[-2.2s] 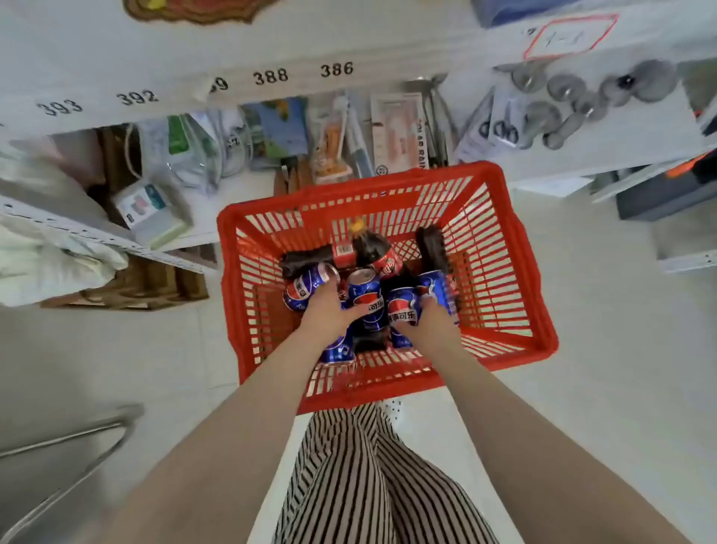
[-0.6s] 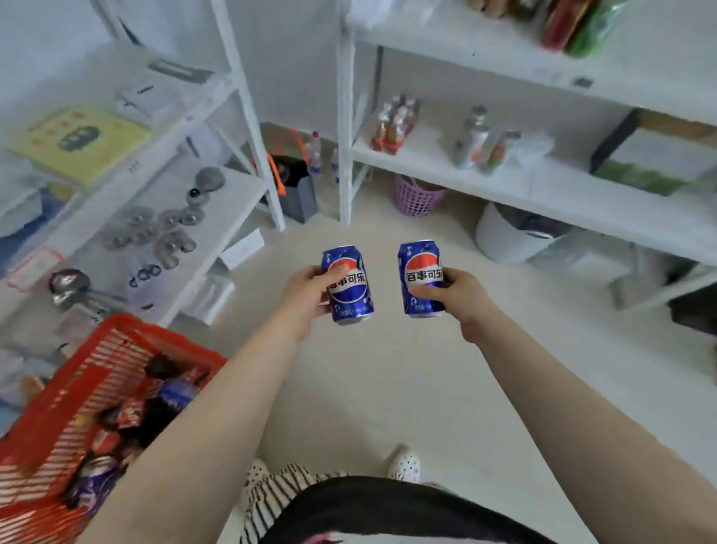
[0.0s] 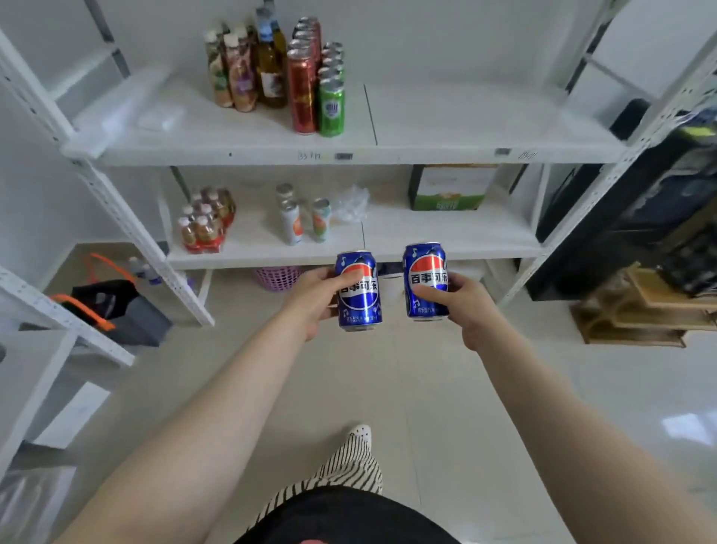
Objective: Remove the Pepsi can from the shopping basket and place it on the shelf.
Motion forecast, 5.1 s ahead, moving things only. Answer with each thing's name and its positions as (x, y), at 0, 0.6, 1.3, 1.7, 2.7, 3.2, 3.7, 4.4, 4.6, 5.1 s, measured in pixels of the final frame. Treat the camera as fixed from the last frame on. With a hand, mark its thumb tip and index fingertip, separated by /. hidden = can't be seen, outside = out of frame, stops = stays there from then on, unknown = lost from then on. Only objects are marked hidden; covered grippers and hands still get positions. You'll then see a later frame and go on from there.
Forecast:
blue Pepsi can: (357, 290) (425, 125) (399, 84) (398, 81) (390, 65) (389, 72) stops
blue Pepsi can: (426, 280) (476, 126) (436, 81) (433, 85) (418, 70) stops
left hand: (364, 274)/(358, 273) (433, 106)/(424, 109) (405, 82)/(393, 70) (410, 92)/(396, 75) (403, 77)/(380, 62) (398, 104)/(384, 93) (314, 257)/(282, 249) outside outside outside
right hand: (414, 290)/(425, 278) (467, 129)/(476, 124) (428, 89)/(439, 74) (424, 96)/(435, 81) (411, 79)/(425, 68) (412, 95)/(412, 77) (329, 223)/(309, 206) outside outside outside

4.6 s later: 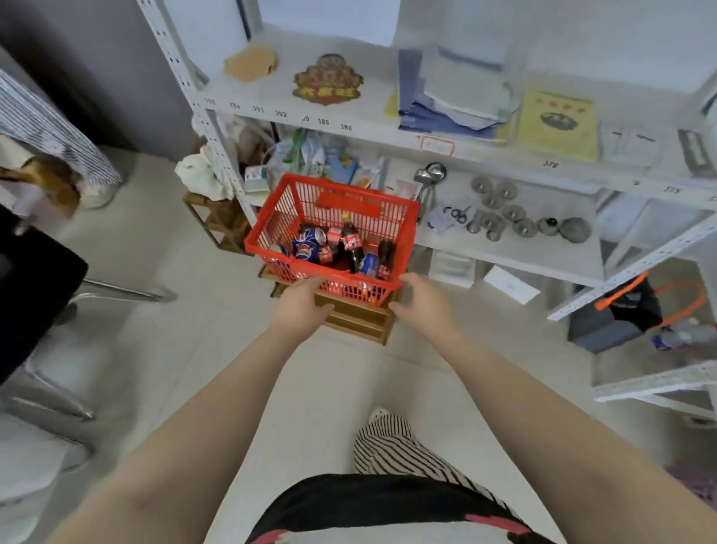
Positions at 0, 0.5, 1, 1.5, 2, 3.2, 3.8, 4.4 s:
blue Pepsi can: (304, 250) (304, 250) (302, 247) (316, 251) (322, 193) outside outside hidden
blue Pepsi can: (369, 265) (369, 265) (362, 256) (367, 269) (362, 208) outside hidden hidden
left hand: (331, 306)/(323, 278) (303, 227)/(296, 219) (304, 246)/(294, 244) (319, 257)/(304, 244) (329, 189)/(332, 196) outside outside unknown
right hand: (388, 304)/(396, 281) (356, 230)/(371, 218) (346, 253)/(370, 252) (352, 268)/(374, 269) (355, 198)/(357, 212) outside unknown

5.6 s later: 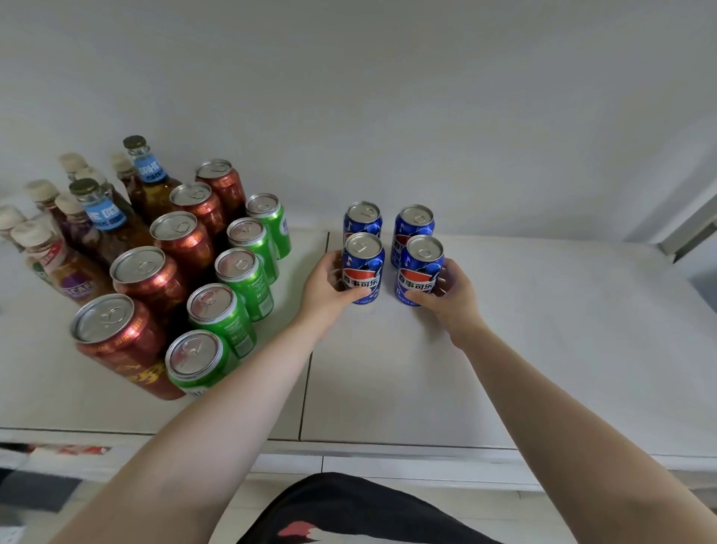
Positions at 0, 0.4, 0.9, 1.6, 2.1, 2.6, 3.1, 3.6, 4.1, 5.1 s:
blue Pepsi can: (362, 268) (361, 265) (364, 253) stops
left hand: (368, 292)/(352, 258) (367, 298)/(346, 260) (311, 448)/(295, 405) outside unknown
right hand: (405, 295)/(424, 264) (405, 297)/(428, 262) (358, 411)/(360, 369) outside unknown

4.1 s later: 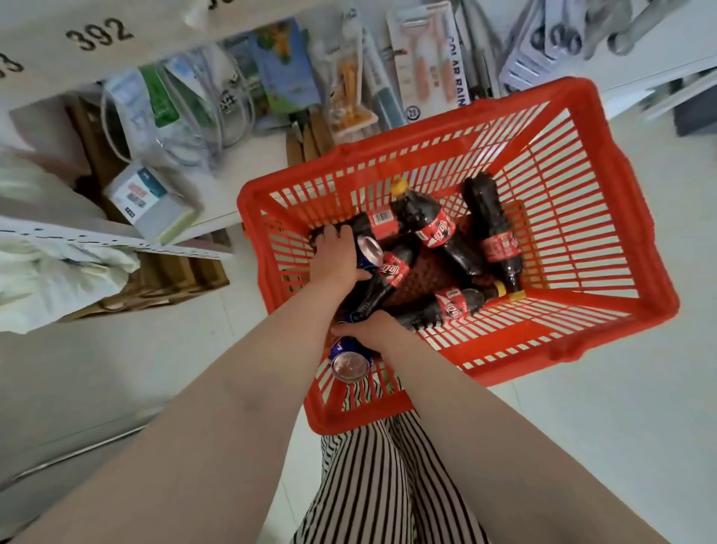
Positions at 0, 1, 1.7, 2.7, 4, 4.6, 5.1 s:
blue Pepsi can: (361, 254) outside outside hidden hidden hidden hidden

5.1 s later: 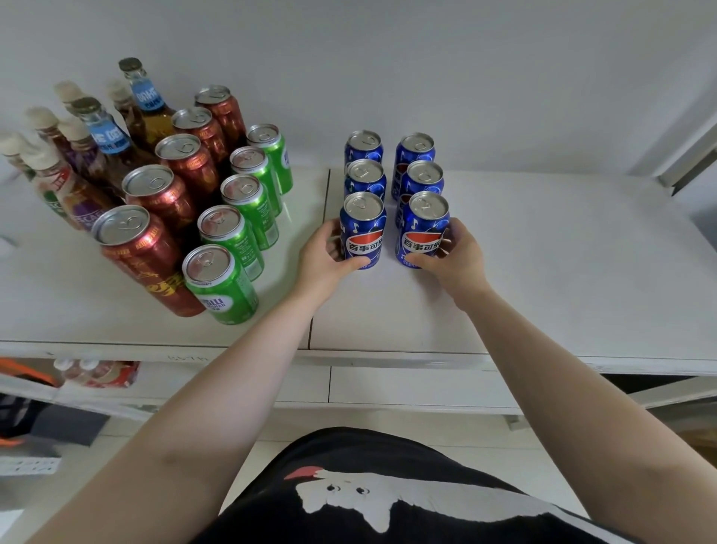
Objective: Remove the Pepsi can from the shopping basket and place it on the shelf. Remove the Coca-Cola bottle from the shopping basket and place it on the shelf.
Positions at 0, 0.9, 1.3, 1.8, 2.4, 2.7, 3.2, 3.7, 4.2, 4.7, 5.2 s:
left hand: (368, 264)/(350, 227) (357, 293)/(322, 255) outside/(246, 516) outside unknown
right hand: (406, 255)/(430, 225) (425, 295)/(450, 262) (347, 502)/(343, 445) outside unknown

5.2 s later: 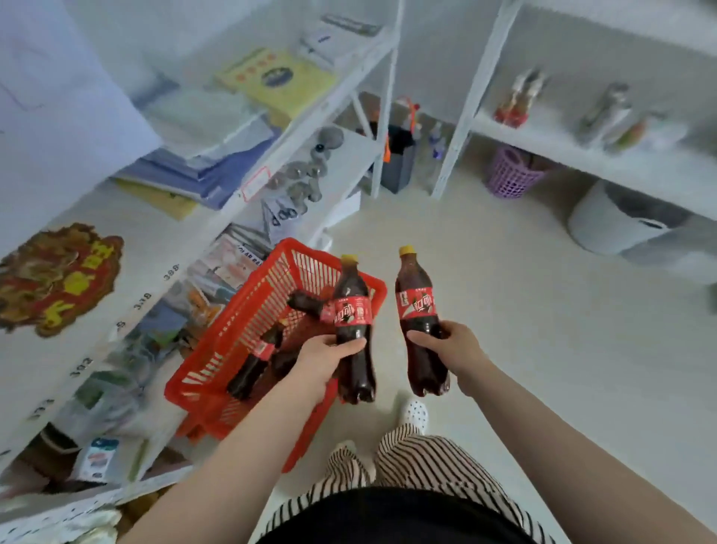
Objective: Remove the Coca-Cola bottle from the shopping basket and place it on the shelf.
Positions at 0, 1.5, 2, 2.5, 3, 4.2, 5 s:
Coca-Cola bottle with yellow cap: (353, 329) outside outside outside outside outside outside
Coca-Cola bottle with yellow cap: (420, 321) outside outside outside outside outside outside
left hand: (369, 346)/(361, 347) outside outside outside outside outside outside
right hand: (407, 337)/(419, 335) outside outside outside outside outside outside

